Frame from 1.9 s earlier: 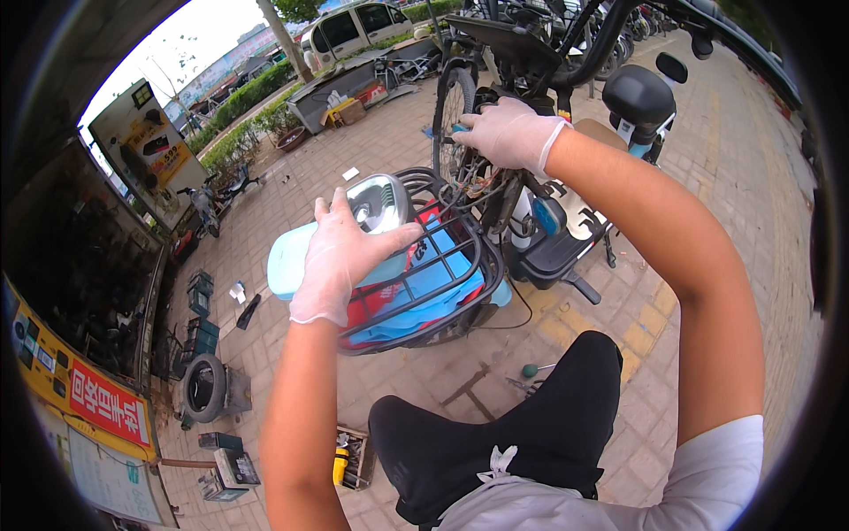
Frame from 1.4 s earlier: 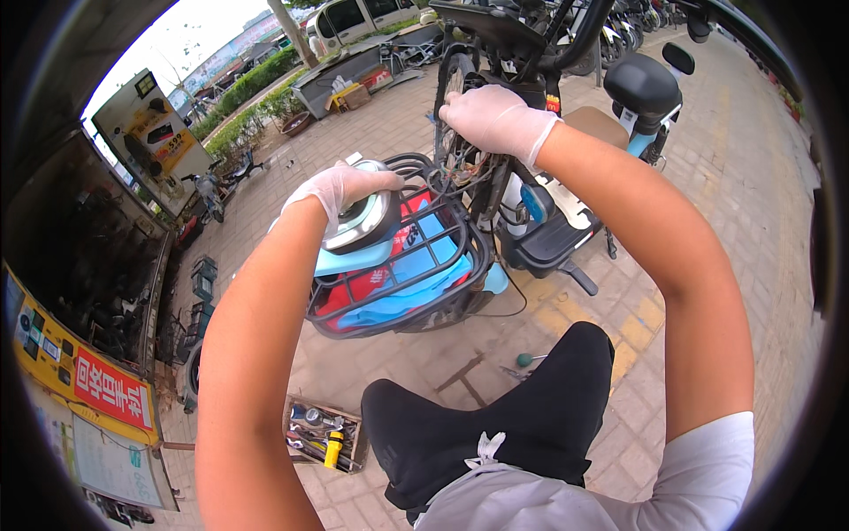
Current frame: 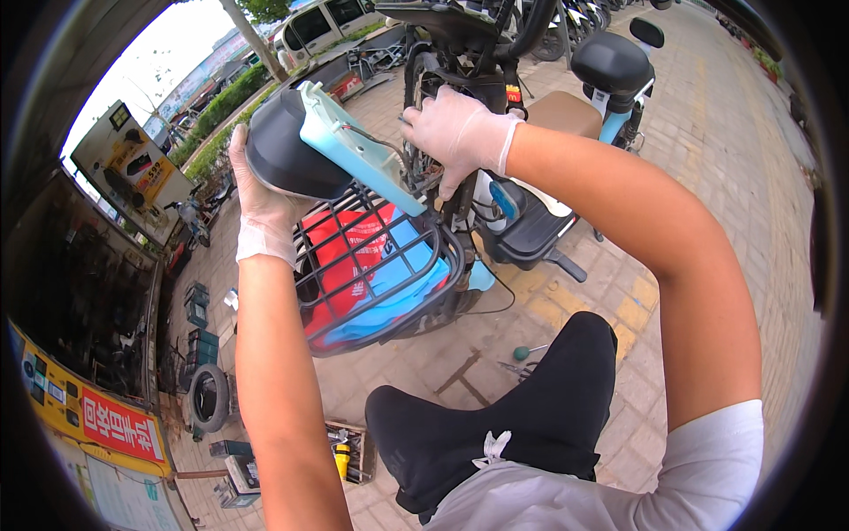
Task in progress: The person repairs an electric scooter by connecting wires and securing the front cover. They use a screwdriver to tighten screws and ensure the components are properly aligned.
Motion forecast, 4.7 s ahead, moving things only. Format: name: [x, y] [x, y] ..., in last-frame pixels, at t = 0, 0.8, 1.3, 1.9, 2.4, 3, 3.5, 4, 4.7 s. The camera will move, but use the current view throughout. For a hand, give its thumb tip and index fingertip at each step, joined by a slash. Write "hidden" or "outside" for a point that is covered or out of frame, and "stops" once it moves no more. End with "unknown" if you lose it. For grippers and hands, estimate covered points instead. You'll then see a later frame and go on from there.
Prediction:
light blue front cover with headlight: [325, 149] [328, 143] [347, 129] [364, 115] [389, 119] [423, 110] [415, 135] [434, 125] [439, 148]
bundle of scooter wires: [419, 162] [416, 173] [390, 132] hidden hidden hidden hidden hidden hidden
left hand: [233, 126]/[285, 110] [246, 112]/[291, 94] [264, 92]/[314, 88] [292, 62]/[346, 76] [305, 63]/[370, 74] [366, 29]/[401, 65] [342, 86]/[378, 107] [439, 164]/[408, 132] [427, 151]/[415, 145]
right hand: [455, 181]/[422, 132] [438, 156]/[417, 138] [427, 150]/[409, 133] [454, 157]/[429, 137] [419, 110]/[412, 95] [478, 103]/[465, 75] [384, 136]/[407, 49] [367, 64]/[392, 42] [437, 131]/[389, 75]

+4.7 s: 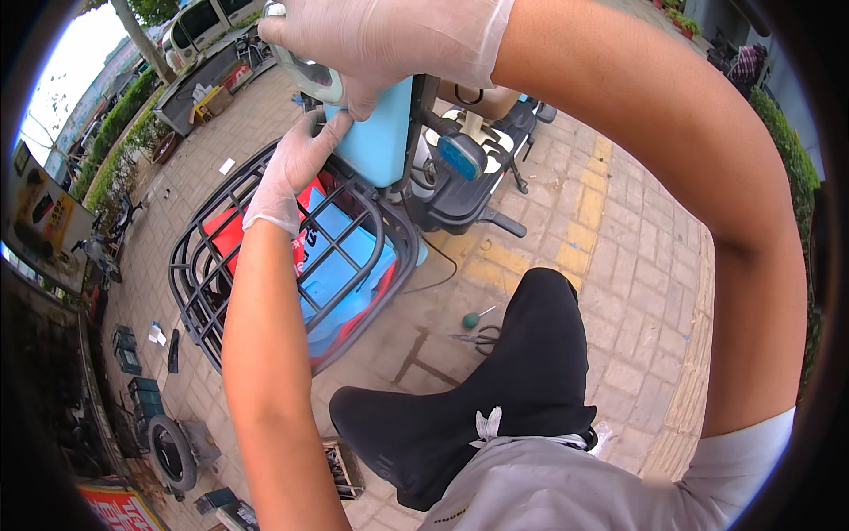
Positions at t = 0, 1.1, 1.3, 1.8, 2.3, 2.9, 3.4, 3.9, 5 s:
light blue front cover with headlight: [365, 106] [370, 132] [366, 102] [317, 116] [342, 84] [349, 92] [336, 79] stops
left hand: [348, 114]/[326, 113] [284, 178]/[288, 149] [284, 176]/[287, 148] [287, 162]/[297, 130] [302, 161]/[319, 142] [306, 155]/[320, 145] [278, 152]/[269, 124] [202, 306]/[238, 339] [226, 359]/[236, 373]
right hand: [372, 79]/[308, 13] [332, 92]/[301, 59] [323, 97]/[297, 61] [316, 76]/[310, 38] [289, 72]/[302, 34] [283, 48]/[328, 37] [311, 74]/[340, 8] [308, 89]/[375, 12] [311, 128]/[389, 39]

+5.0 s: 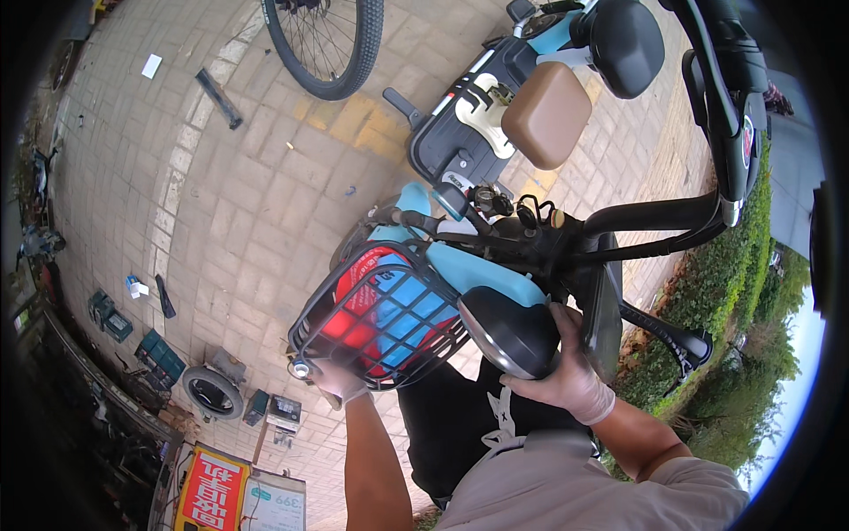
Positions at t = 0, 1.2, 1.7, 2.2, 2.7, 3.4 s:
light blue front cover with headlight: [504, 316] [490, 314] [499, 313] [489, 277] [489, 277] [447, 268]
left hand: [311, 352]/[310, 350] [302, 352]/[314, 349] [303, 344]/[311, 344] [303, 353]/[293, 350] [295, 351]/[270, 348] [533, 350]/[454, 359]
right hand: [509, 386]/[548, 302] [492, 378]/[532, 305] [508, 374]/[551, 308] [539, 321]/[562, 276] [540, 304]/[530, 246] [534, 282]/[518, 262]

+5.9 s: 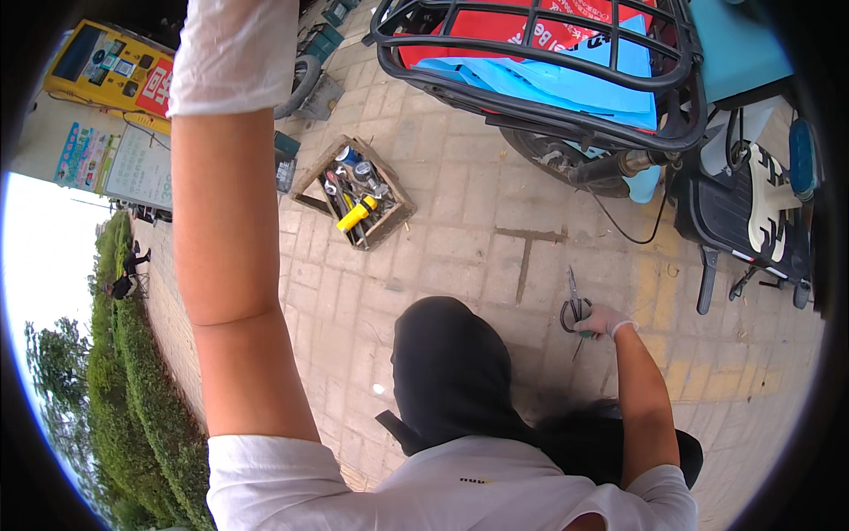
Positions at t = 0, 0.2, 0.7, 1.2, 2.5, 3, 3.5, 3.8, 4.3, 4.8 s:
long screwdriver with dark handle: hidden hidden hidden hidden hidden hidden [346, 189] [353, 205] [566, 238] [662, 202]
small screwdriver with round green handle: [584, 335] [578, 337] [537, 366] stops
left hand: outside [320, 192]/[323, 190] [353, 237]/[336, 222] [355, 206]/[351, 207] [359, 210]/[349, 206] [360, 194]/[353, 198] [350, 187]/[348, 189] [359, 204]/[358, 205] [649, 260]/[629, 112] unknown
right hand: [575, 329]/[586, 330] [579, 332]/[591, 332] [580, 318]/[586, 321] [569, 320]/[574, 320] [559, 317]/[563, 312] [545, 319]/[551, 313] [542, 323]/[547, 316] [527, 304]/[531, 294] [533, 274]/[565, 207] [646, 252]/[659, 195]

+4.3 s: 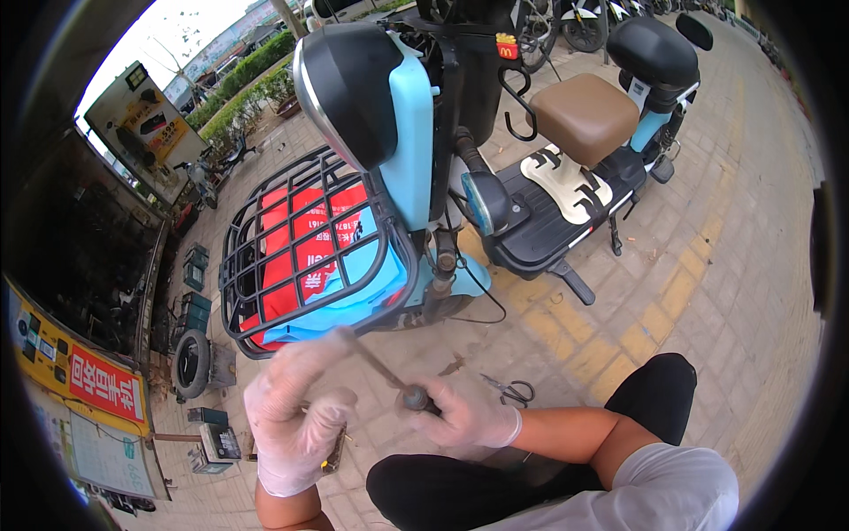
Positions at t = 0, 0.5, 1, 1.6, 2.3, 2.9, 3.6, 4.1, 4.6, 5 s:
light blue front cover with headlight: [371, 106] [352, 119] [341, 122] [343, 121] [345, 121] [340, 123] stops
long screwdriver with dark handle: [402, 386] [443, 315] [465, 283] [465, 267] [456, 265] [453, 265] [445, 265] [459, 262] [444, 276] [447, 273]
left hand: [347, 404]/[327, 343] [381, 33]/[364, 30] [355, 38]/[348, 36] [350, 39]/[347, 38] [350, 39]/[346, 39] [344, 40]/[343, 39] [337, 44]/[340, 41] stops
right hand: [400, 418]/[386, 372] [452, 353]/[444, 309] [481, 311]/[461, 282] [474, 276]/[442, 271] [472, 288]/[446, 270] [465, 280]/[435, 267] [453, 279]/[430, 279] [462, 260]/[440, 263] [444, 268]/[416, 255] [448, 267]/[417, 249]

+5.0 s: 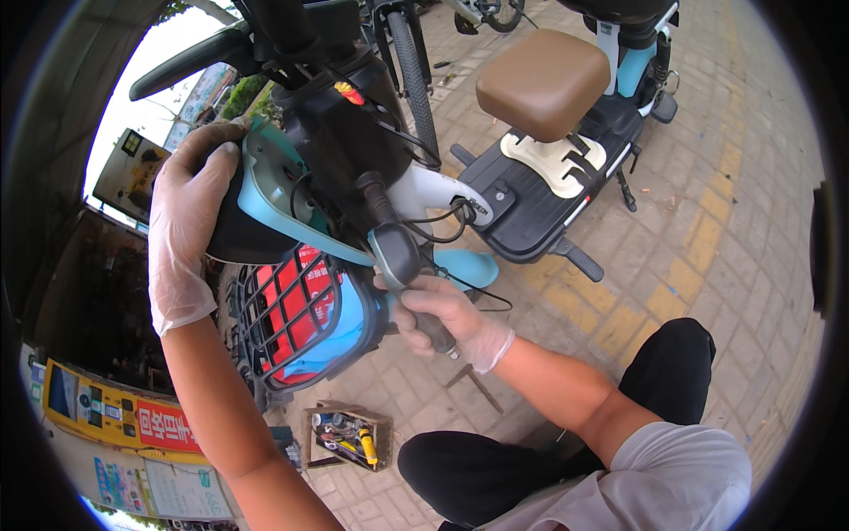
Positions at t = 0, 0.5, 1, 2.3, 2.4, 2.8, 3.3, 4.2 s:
light blue front cover with headlight: [264, 202] [267, 199] [282, 190] [286, 189] [286, 191] [265, 184] [265, 181] [280, 173]
long screwdriver with dark handle: [409, 301] [380, 284] [415, 358] [404, 329] [397, 314] [423, 367] [421, 59] [437, 49]
left hand: [225, 147]/[236, 130] [233, 142]/[243, 126] [253, 129]/[254, 116] [249, 133]/[259, 118] [248, 133]/[257, 118] [159, 150]/[171, 128] [214, 168]/[202, 142] [208, 155]/[208, 128]
right hand: [405, 298]/[379, 283] [389, 306]/[366, 284] [423, 394]/[412, 353] [407, 362]/[386, 332] [403, 341]/[382, 322] [417, 400]/[411, 397] [384, 68]/[372, 59] [401, 67]/[392, 61]

